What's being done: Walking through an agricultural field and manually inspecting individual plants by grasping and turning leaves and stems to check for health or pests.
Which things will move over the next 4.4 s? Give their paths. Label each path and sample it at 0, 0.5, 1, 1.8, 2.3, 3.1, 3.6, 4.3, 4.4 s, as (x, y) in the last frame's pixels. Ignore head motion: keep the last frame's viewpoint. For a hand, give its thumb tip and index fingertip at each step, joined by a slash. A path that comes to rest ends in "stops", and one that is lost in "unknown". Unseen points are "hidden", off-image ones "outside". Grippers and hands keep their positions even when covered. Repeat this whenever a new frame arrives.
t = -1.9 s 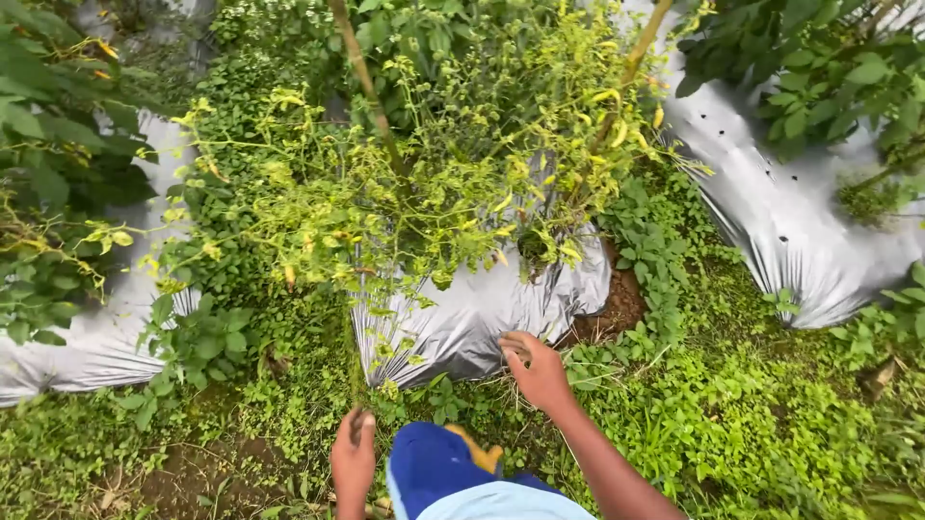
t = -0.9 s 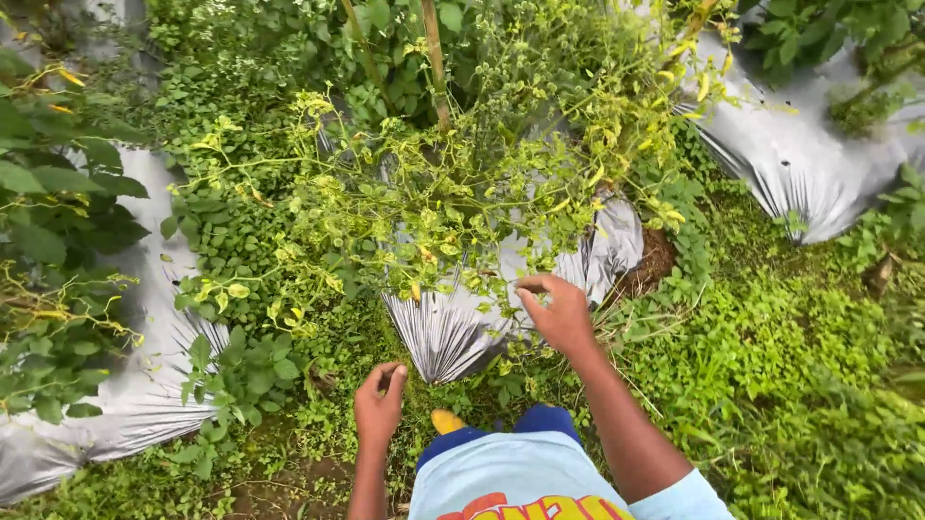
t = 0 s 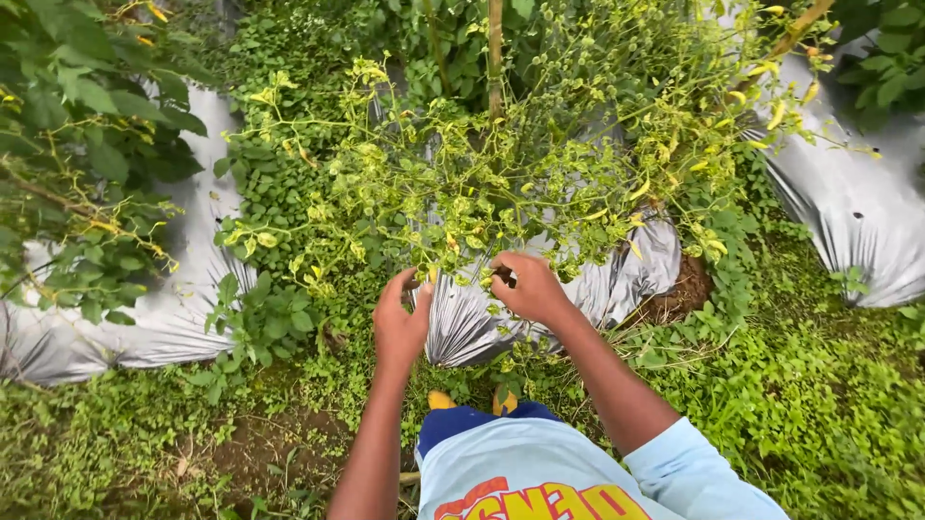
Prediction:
small yellow-orange chili pepper: (432, 273) (432, 273) (432, 273) (432, 273) (432, 273) (432, 273) (432, 273) (424, 306) (424, 319)
left hand: (427, 288)/(416, 272) (427, 272)/(434, 260) (426, 258)/(435, 264) (420, 278)/(432, 280) (425, 281)/(438, 283) (449, 273)/(455, 282) (444, 276)/(452, 285) (448, 291)/(450, 292) (446, 290)/(450, 289)
right hand: (494, 279)/(490, 271) (490, 276)/(477, 265) (483, 284)/(467, 282) (487, 292)/(474, 297) (493, 299)/(478, 302) (491, 306)/(482, 304) (510, 293)/(499, 286) (465, 308)/(461, 304) (463, 309)/(459, 309)

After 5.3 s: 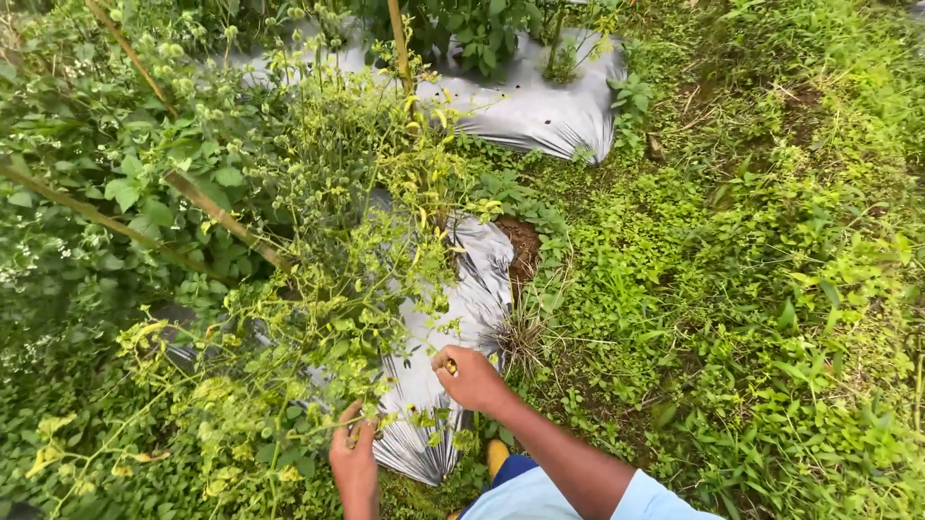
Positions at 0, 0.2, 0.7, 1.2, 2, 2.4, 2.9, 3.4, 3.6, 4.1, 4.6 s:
yellow-green chili plant: (282, 354) (277, 352) (265, 367) (270, 361) (273, 369) (271, 366) (276, 367) (278, 364) (281, 366) (278, 358) (291, 349)
left hand: (368, 420)/(363, 402) (363, 419)/(352, 393) (351, 416)/(347, 391) (356, 408)/(358, 392) (362, 422)/(374, 402) (414, 414)/(407, 400) (416, 418)/(414, 408) (396, 430)/(391, 414) (392, 429)/(387, 412) (387, 433)/(381, 417) (394, 415)/(390, 400)
right hand: (440, 370)/(435, 371) (434, 377)/(423, 355) (387, 380)/(373, 370) (379, 377)/(364, 377) (408, 402)/(395, 402) (417, 402)/(407, 396) (423, 399)/(417, 401) (478, 325)/(468, 327) (481, 309)/(477, 299) (446, 271)/(443, 268) (458, 283)/(459, 289)

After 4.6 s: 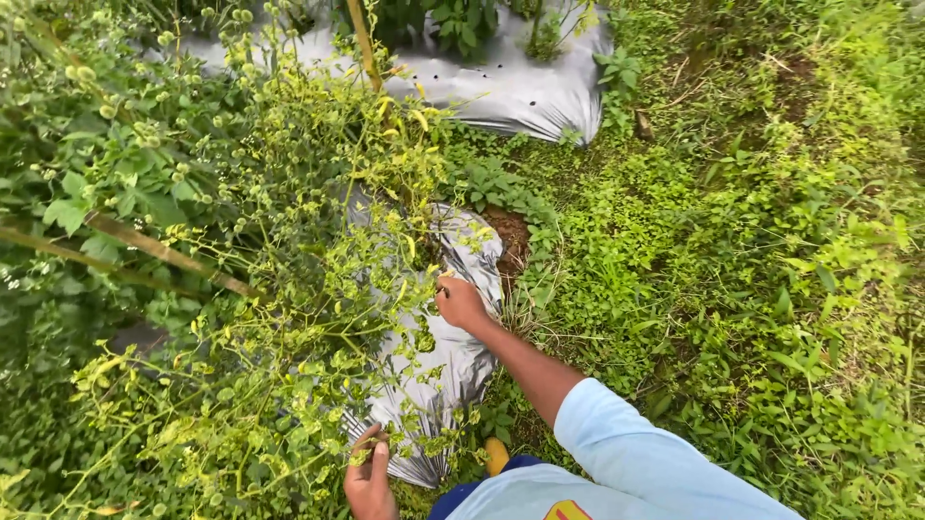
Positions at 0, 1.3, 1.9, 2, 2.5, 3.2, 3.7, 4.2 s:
yellow-green chili plant: (267, 383) (263, 391) (258, 386) (266, 384) (289, 342) (309, 328) stops
left hand: (384, 446)/(379, 429) (377, 478)/(374, 459) (374, 462)/(378, 454) (375, 450)/(387, 437) (432, 352)/(417, 338) (433, 286)/(411, 269) (433, 292)/(417, 278) (433, 292)/(415, 276)
right hand: (445, 294)/(447, 301) (465, 317)/(458, 300) (475, 278)/(465, 264) (450, 273)/(444, 253) (431, 279)/(429, 277) (442, 277)/(436, 284) (454, 258)/(442, 259) (411, 238)/(414, 237)

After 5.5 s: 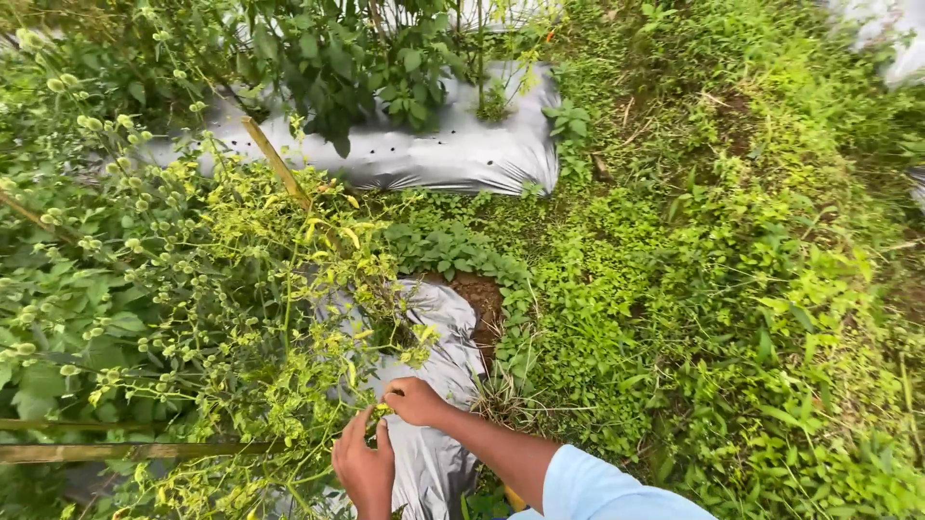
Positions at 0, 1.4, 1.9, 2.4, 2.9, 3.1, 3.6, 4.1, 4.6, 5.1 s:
yellow-green chili plant: (267, 455) (273, 446) (278, 450) (281, 449) (281, 455) (280, 461) (246, 494) outside outside outside
left hand: (383, 425)/(372, 408) (362, 404)/(337, 392) (365, 403)/(339, 393) (370, 410)/(348, 397) (370, 415)/(353, 396) (367, 416)/(351, 398) (359, 417)/(348, 400) (342, 427)/(340, 407) (341, 437)/(336, 415) (333, 442)/(330, 417)
right hand: (386, 394)/(386, 405) (495, 387)/(481, 379) (497, 404)/(484, 401) (502, 416)/(488, 413) (497, 427)/(484, 420) (498, 426)/(485, 422) (505, 401)/(508, 395) (423, 398)/(415, 384) (379, 390)/(372, 380) (370, 392)/(367, 386)

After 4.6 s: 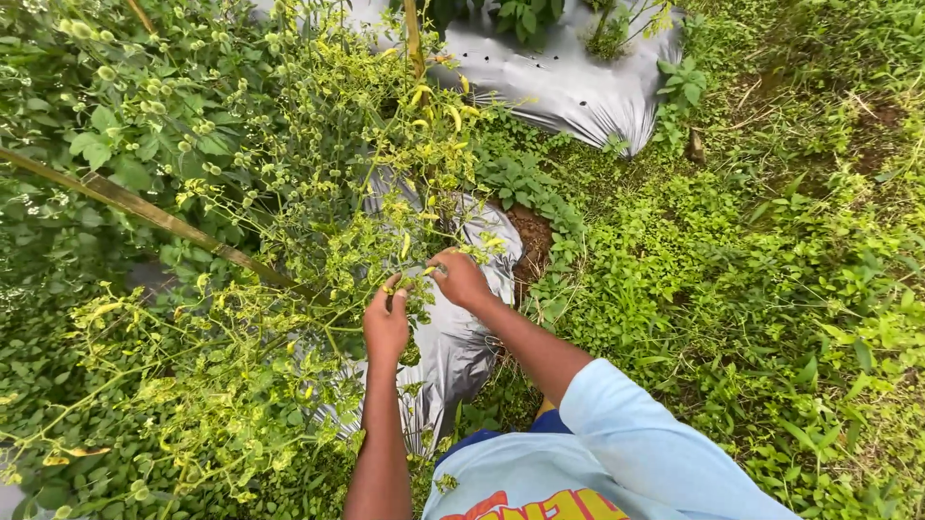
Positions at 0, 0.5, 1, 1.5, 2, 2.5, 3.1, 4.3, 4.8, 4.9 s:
long pale orange chili pepper: (444, 59) (444, 59) (444, 59) (450, 52) (457, 45) (462, 38) (449, 40) (476, 17) (599, 116) (620, 117)
left hand: (400, 295)/(398, 276) (395, 296)/(395, 275) (400, 297)/(399, 275) (419, 275)/(406, 256) (462, 204)/(456, 189) (445, 67)/(444, 71) (423, 67)/(423, 65) (459, 54)/(458, 40) (577, 162)/(578, 162) (583, 149)/(584, 148)
right hand: (436, 273)/(430, 263) (426, 271)/(425, 266) (442, 273)/(435, 272) (482, 304)/(475, 299) (581, 335)/(572, 337) (655, 272)/(649, 275) (692, 274)/(682, 281) (677, 251)/(667, 256) (671, 253)/(658, 254) (668, 246)/(655, 248)

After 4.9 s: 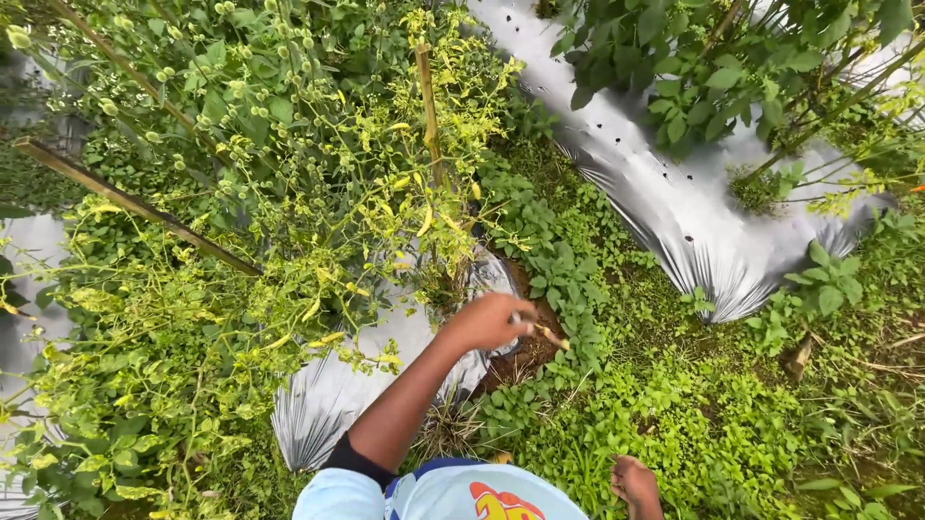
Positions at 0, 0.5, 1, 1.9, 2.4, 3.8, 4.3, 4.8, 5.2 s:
left hand: (527, 329)/(536, 327) (471, 178)/(467, 185) (474, 177)/(461, 177) (480, 197)/(482, 181) (417, 445)/(432, 422) unknown
right hand: (618, 464)/(608, 454) (617, 485)/(607, 471) (624, 480)/(615, 469) (615, 458)/(612, 455) (570, 426)/(571, 437) (166, 259)/(164, 264) (177, 253)/(192, 247) outside outside

